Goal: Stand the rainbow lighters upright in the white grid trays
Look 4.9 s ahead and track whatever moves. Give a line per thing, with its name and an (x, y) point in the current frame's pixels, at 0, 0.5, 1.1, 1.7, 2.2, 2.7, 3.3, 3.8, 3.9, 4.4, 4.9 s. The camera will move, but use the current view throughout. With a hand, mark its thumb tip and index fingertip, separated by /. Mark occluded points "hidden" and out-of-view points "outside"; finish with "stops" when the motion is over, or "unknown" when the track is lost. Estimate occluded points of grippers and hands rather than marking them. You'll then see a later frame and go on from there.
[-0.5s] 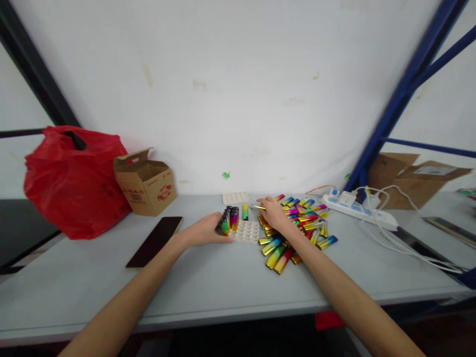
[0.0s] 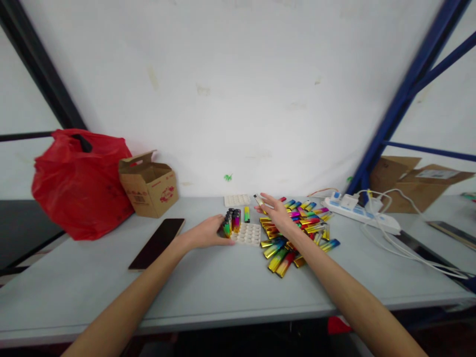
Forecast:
silver and gold lighter: (260, 202) (261, 204) (259, 213) (245, 231) (235, 230) stops
green and gold lighter: (247, 214) (247, 214) (247, 214) (247, 214) (247, 214) (247, 214) (249, 215) (256, 209) (260, 213) stops
right hand: (259, 203)/(258, 194) (255, 203)/(252, 203) (253, 212)/(261, 222) (241, 224)/(253, 233) (233, 229)/(242, 232) (257, 217)/(246, 211) (258, 217)/(256, 214) (262, 196)/(261, 199) (258, 200)/(257, 204) (248, 210)/(247, 221) (253, 214)/(258, 223)

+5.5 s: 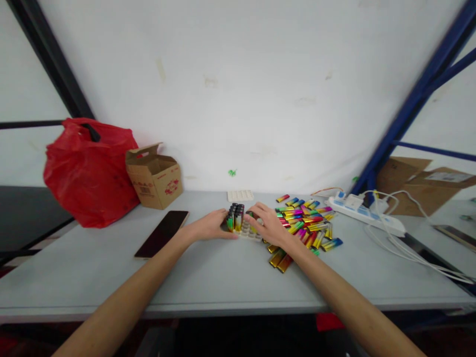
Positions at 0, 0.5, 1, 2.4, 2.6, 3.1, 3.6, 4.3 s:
green and gold lighter: (252, 221) (239, 227) (238, 227) (235, 224) stops
red and gold lighter: (283, 198) (283, 198) (283, 198) (279, 205) (274, 206) (269, 203) (268, 200) (268, 207)
right hand: (245, 216)/(250, 222) (237, 225)/(243, 226) (235, 226)/(243, 223) (279, 207)/(275, 206) (276, 207)/(274, 207) (266, 201)/(267, 203) (261, 197)/(260, 202) (258, 202)/(263, 213)

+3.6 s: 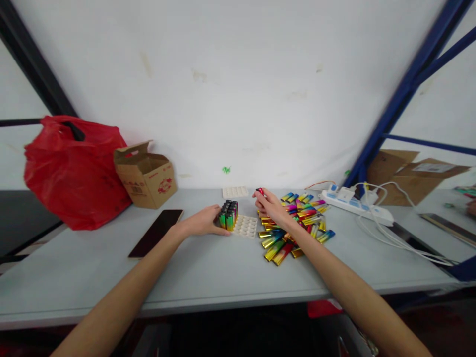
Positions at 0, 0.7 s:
right hand: (255, 193)/(254, 199) (252, 198)/(258, 208)

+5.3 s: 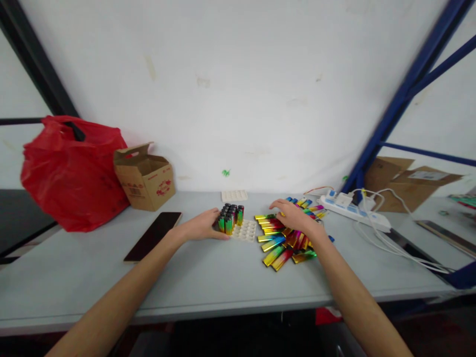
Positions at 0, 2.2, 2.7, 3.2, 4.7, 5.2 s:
magenta and gold lighter: hidden (260, 213) (249, 219) (240, 221) stops
blue and gold lighter: hidden hidden hidden hidden (261, 202) (260, 214)
right hand: (275, 212)/(267, 209) (251, 210)/(258, 220) (244, 217)/(250, 224) (236, 221)/(242, 221) (256, 203)/(254, 202) (255, 202)/(261, 219)

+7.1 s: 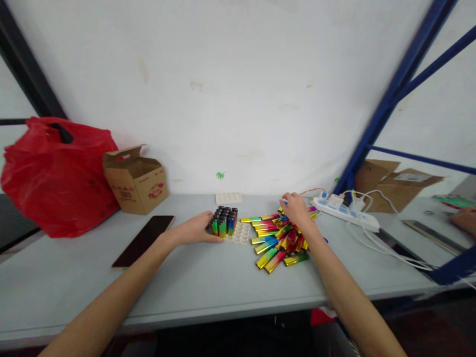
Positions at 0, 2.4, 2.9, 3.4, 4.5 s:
magenta and gold lighter: (286, 202) (252, 218) (251, 215) (238, 227) (231, 229)
right hand: (281, 202)/(282, 199) (240, 215)/(254, 226) (241, 213)/(248, 223) (234, 223)/(242, 231) (287, 226)/(279, 223)

